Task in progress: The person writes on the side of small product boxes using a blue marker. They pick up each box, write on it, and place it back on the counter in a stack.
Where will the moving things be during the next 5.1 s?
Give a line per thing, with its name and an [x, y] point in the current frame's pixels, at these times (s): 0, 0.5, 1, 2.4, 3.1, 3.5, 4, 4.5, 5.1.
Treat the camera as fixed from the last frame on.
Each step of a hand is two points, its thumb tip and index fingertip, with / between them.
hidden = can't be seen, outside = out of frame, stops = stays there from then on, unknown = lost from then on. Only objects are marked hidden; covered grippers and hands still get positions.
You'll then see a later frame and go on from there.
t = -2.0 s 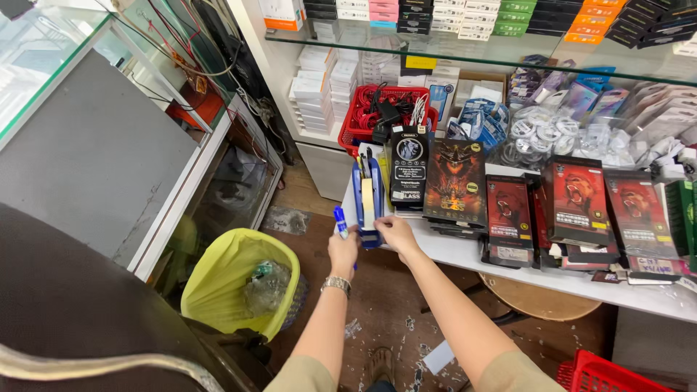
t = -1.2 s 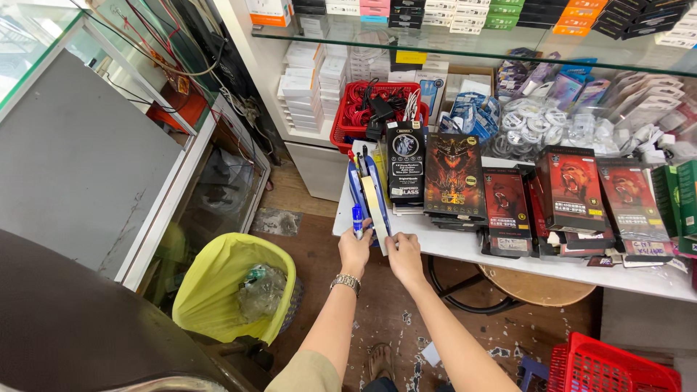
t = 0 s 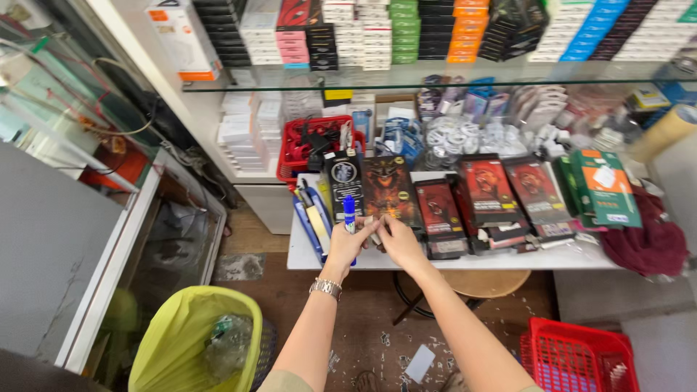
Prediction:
blue marker: [350, 218] [465, 215] [464, 225] [546, 225] [544, 223] [549, 221] [549, 224] [615, 222] [668, 208]
blue marker cap: hidden hidden hidden hidden hidden hidden hidden [583, 241] [560, 253]
strip of masking tape: [376, 237] [502, 233] [621, 227] [571, 227] [583, 227] [585, 227] [577, 232] stops
left hand: [373, 223]/[374, 223] [485, 220]/[481, 222] [485, 229]/[475, 223] [565, 229]/[560, 234] [571, 228]/[561, 235] [570, 227]/[564, 234] [569, 228]/[561, 239] [606, 244]/[588, 249] [572, 238]/[569, 252]
right hand: [375, 224]/[378, 231] [517, 237]/[515, 233] [638, 228]/[631, 230] [577, 224]/[581, 224] [580, 225]/[611, 211] [579, 226]/[615, 209] [595, 221]/[602, 211] [632, 205]/[619, 214] [666, 198]/[653, 209]

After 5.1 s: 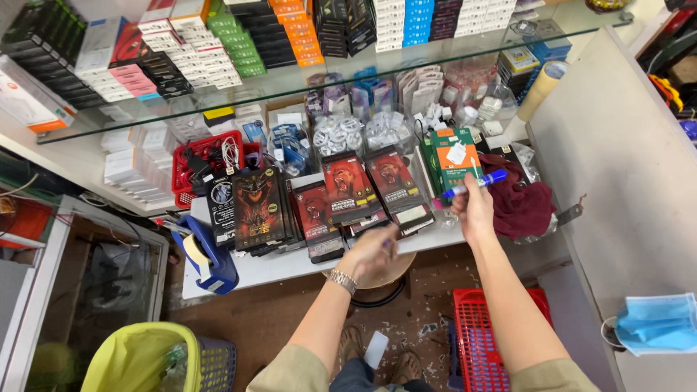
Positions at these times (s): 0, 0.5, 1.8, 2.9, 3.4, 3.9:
blue marker: [473, 185] [438, 210] [435, 209] [442, 205] [436, 212] [439, 212]
blue marker cap: [387, 244] [386, 224] stops
left hand: [395, 228]/[395, 241] [408, 223]/[397, 228] stops
right hand: [468, 176]/[464, 187] [417, 207]/[421, 208] [412, 209]/[419, 209] [421, 203]/[426, 204] [415, 214]/[420, 213] [417, 210]/[423, 211]

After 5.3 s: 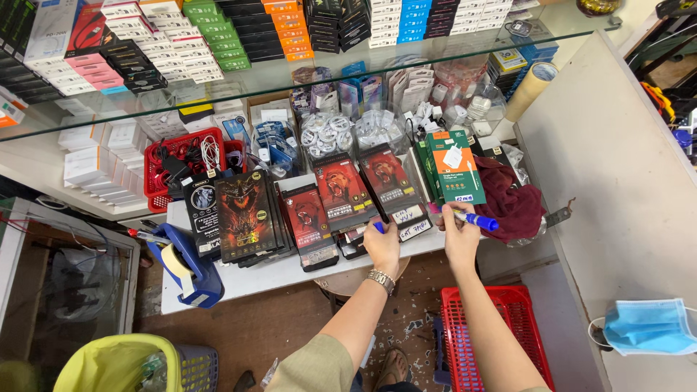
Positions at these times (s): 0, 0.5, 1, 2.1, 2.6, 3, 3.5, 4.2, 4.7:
blue marker: [470, 219] [442, 198] [441, 197] [205, 282] [182, 276] [189, 290] [206, 298] [245, 294] [334, 267]
blue marker cap: [379, 228] [379, 223] [380, 225] [149, 312] [150, 304] [150, 302] [149, 303] [190, 303] [276, 278]
strip of masking tape: hidden hidden hidden hidden hidden [157, 313] [172, 307] [202, 310] [300, 281]
left hand: [395, 223]/[388, 226] [394, 220]/[388, 225] [392, 222]/[388, 228] [169, 305]/[154, 306] [167, 306]/[153, 306] [167, 305]/[154, 305] [170, 305]/[153, 309] [212, 295]/[202, 299] [294, 272]/[284, 281]
right hand: [446, 209]/[448, 207] [419, 201]/[425, 200] [420, 204]/[426, 204] [193, 293]/[193, 286] [173, 285]/[189, 281] [175, 300]/[187, 309] [191, 297]/[197, 306] [223, 307]/[231, 301] [320, 276]/[326, 272]

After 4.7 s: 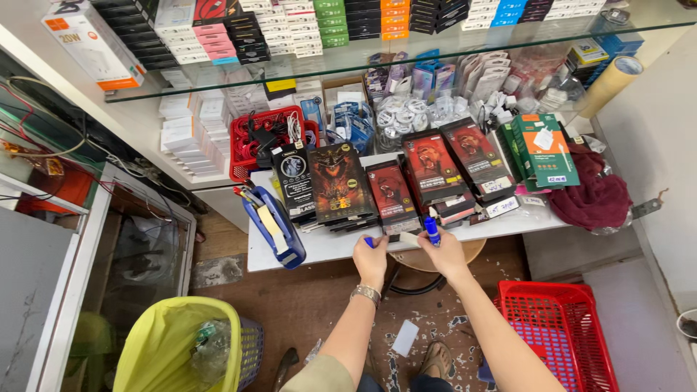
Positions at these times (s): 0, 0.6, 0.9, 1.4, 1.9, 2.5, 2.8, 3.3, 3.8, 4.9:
blue marker: [432, 232] [416, 217] [415, 215] [410, 216] [410, 240] [450, 232] [438, 227] [424, 224] [423, 224] [430, 221]
strip of masking tape: [406, 240] [404, 226] stops
left hand: [387, 237]/[377, 245] [387, 232]/[379, 235] [390, 225]/[382, 232] [399, 230]/[385, 234] stops
right hand: [420, 239]/[423, 237] [414, 221]/[423, 220] [413, 221]/[420, 218] [410, 222]/[413, 210] [416, 253]/[414, 216] [442, 221]/[437, 217] [420, 224]/[424, 221] [409, 221]/[414, 220] [409, 222]/[414, 221] [414, 218]/[419, 218]

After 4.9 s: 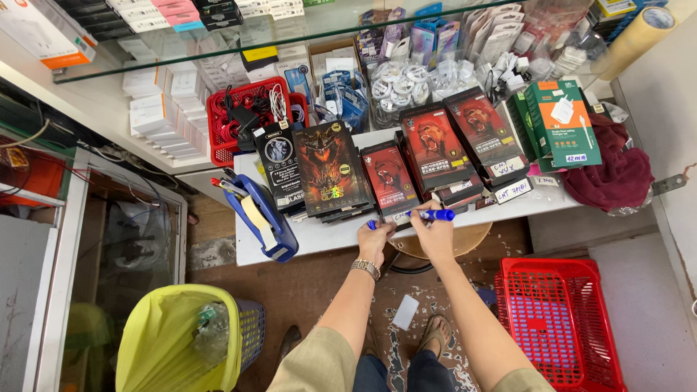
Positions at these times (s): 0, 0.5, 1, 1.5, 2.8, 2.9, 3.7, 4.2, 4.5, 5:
blue marker: [430, 216] [432, 215] [425, 223] [428, 223] [436, 220] [437, 221] [442, 234] [517, 244] [636, 231] [560, 142]
blue marker cap: [372, 225] [373, 227] [373, 227] [373, 227] [372, 225] [372, 226] [370, 239] [403, 251] [483, 236] [412, 187]
red and black gorilla-print box: [391, 183] [391, 183] [391, 183] [391, 183] [391, 183] [391, 183] [397, 198] [454, 246] [543, 230] [490, 131]
strip of masking tape: [400, 218] [400, 218] [400, 218] [400, 218] [400, 218] [400, 218] [407, 232] [493, 271] [599, 257] [511, 165]
left hand: [395, 225]/[382, 226] [396, 225]/[382, 228] [396, 226]/[383, 229] [396, 226]/[384, 228] [395, 224]/[381, 227] [395, 224]/[381, 227] [395, 239]/[380, 241] [429, 257]/[427, 254] [507, 241]/[512, 244] [431, 174]/[431, 184]
right hand: [412, 212]/[417, 211] [416, 212]/[421, 211] [407, 221]/[412, 221] [410, 220]/[416, 220] [417, 217]/[422, 217] [418, 217]/[423, 217] [423, 225]/[430, 215] [496, 249]/[494, 232] [608, 235]/[604, 217] [539, 139]/[553, 123]

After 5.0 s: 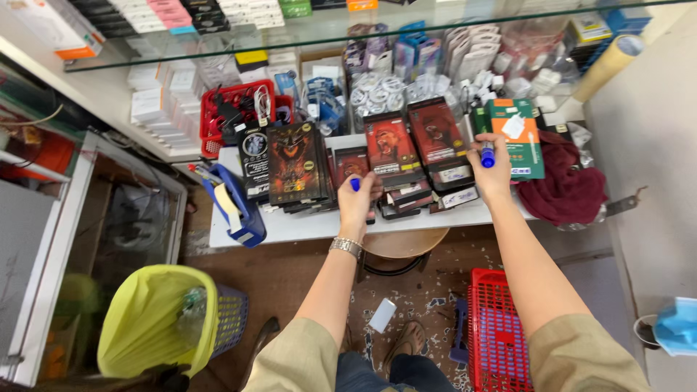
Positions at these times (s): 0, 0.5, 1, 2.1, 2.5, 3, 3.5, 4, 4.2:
blue marker: [487, 155] [385, 199] [265, 235] [247, 239] [259, 246] [284, 237] [362, 222] [356, 206] [355, 204]
blue marker cap: [355, 185] [305, 221] [201, 237] [205, 234] [211, 231] [222, 239] [311, 229] [323, 228] [322, 221]
strip of masking tape: hidden hidden hidden [234, 244] [243, 241] [265, 241] [340, 229] [345, 218] [346, 217]
left hand: [372, 175]/[373, 184] [319, 209]/[317, 218] [212, 226]/[211, 238] [222, 241]/[210, 235] [231, 232]/[219, 233] [239, 234]/[227, 242] [327, 226]/[317, 227] [341, 223]/[331, 225] [340, 213]/[331, 220]
right hand: [470, 151]/[481, 137] [368, 188]/[370, 178] [251, 236]/[250, 234] [233, 242]/[242, 249] [245, 239]/[248, 246] [268, 240]/[274, 244] [351, 228]/[357, 225] [354, 212]/[363, 211] [355, 212]/[362, 208]

